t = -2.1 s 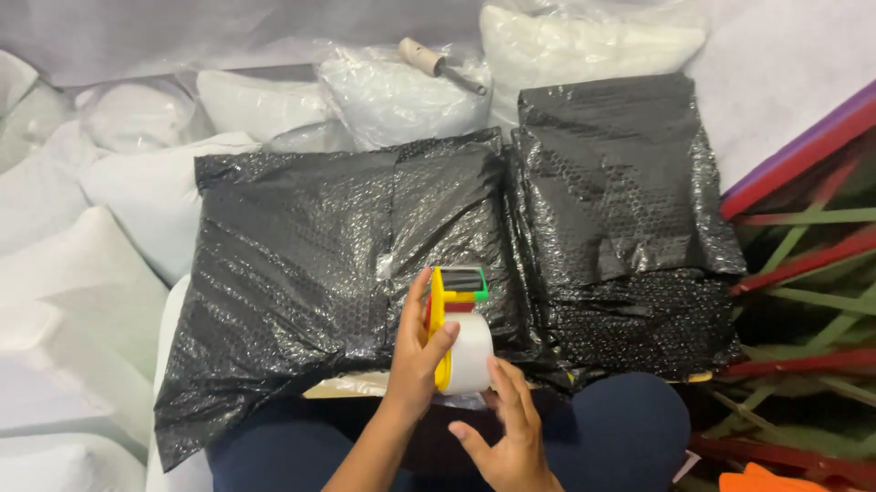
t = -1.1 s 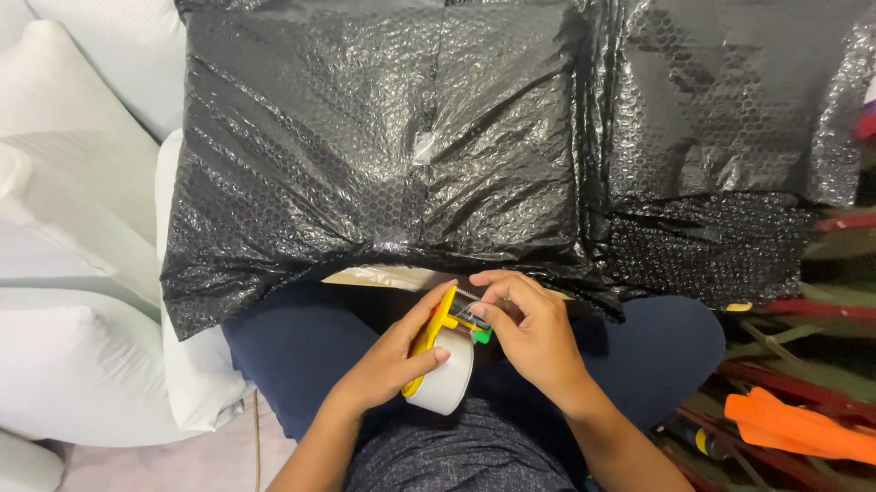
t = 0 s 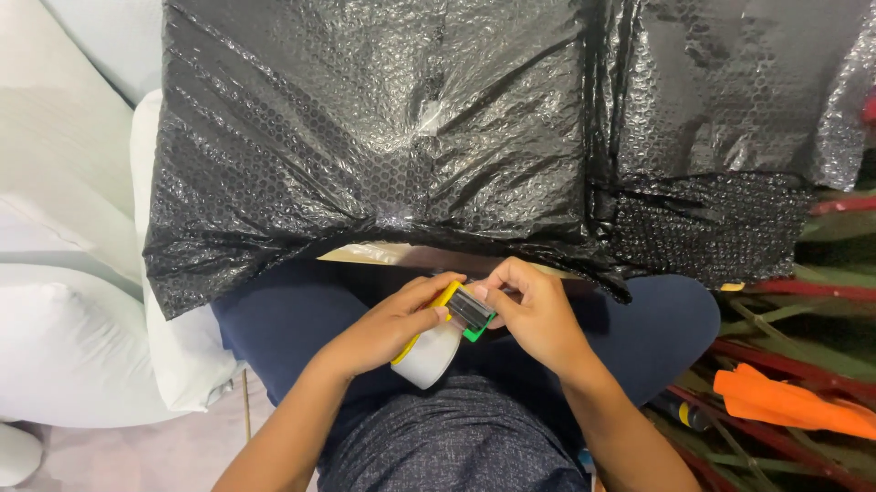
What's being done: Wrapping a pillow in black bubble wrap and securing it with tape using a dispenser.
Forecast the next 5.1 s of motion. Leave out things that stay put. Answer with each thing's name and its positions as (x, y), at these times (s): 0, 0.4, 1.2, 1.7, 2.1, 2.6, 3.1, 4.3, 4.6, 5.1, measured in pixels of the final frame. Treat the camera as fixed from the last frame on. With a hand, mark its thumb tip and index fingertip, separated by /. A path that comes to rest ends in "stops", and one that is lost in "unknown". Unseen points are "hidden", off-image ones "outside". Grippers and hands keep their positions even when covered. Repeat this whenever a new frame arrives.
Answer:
yellow tape dispenser with tape roll: (438, 336) (439, 342) (438, 350) (439, 352) (442, 353) (442, 353) (438, 349) (403, 297) (430, 302) (429, 272)
small scrap of clear tape: hidden hidden (471, 305) (473, 300) (469, 301) (470, 303) (463, 302) (423, 268) (448, 281) (502, 310)
left hand: (445, 316)/(460, 280) (458, 314)/(463, 299) (447, 320)/(457, 311) (448, 321)/(455, 314) (452, 326)/(457, 315) (455, 330)/(457, 317) (454, 329)/(453, 311) (425, 305)/(417, 276) (456, 331)/(450, 284) (393, 230)/(411, 202)
right hand: (481, 289)/(489, 296) (484, 293)/(488, 301) (475, 300)/(477, 306) (493, 290)/(462, 308) (469, 307)/(468, 315) (472, 312)/(469, 316) (466, 312)/(466, 314) (426, 275)/(426, 277) (434, 250)/(436, 253) (519, 311)/(493, 266)

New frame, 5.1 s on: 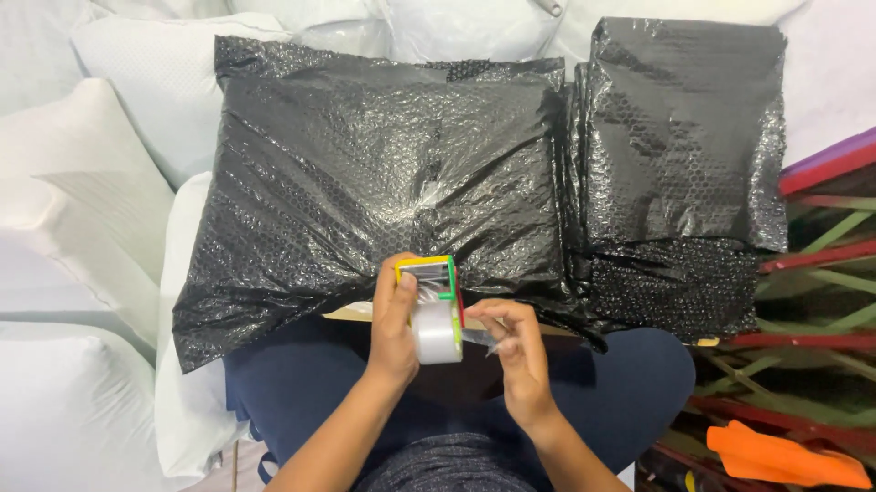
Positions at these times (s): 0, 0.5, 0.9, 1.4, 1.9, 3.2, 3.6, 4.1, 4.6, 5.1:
yellow tape dispenser with tape roll: (434, 314) (519, 306) (582, 310) (707, 242) (716, 194) (701, 193) stops
small scrap of clear tape: (495, 344) (559, 358) (663, 354) (797, 279) hidden (496, 346) (479, 326) (472, 312) (479, 334) (615, 366)
left hand: (406, 279)/(421, 258) (485, 252)/(518, 261) (533, 261)/(560, 256) (483, 286)/(507, 273) (395, 331)/(410, 312) (487, 327)/(488, 333) (477, 315)/(478, 320) (457, 305)/(461, 302) (469, 343)/(470, 329) (462, 321)/(462, 276)
right hand: (509, 343)/(488, 310) (567, 352)/(562, 314) (670, 351)/(635, 311) (799, 276)/(757, 253) (777, 205)/(756, 195) (485, 337)/(515, 295) (483, 325)/(501, 289) (486, 334)/(497, 292) (483, 344)/(484, 341) (612, 392)/(640, 372)

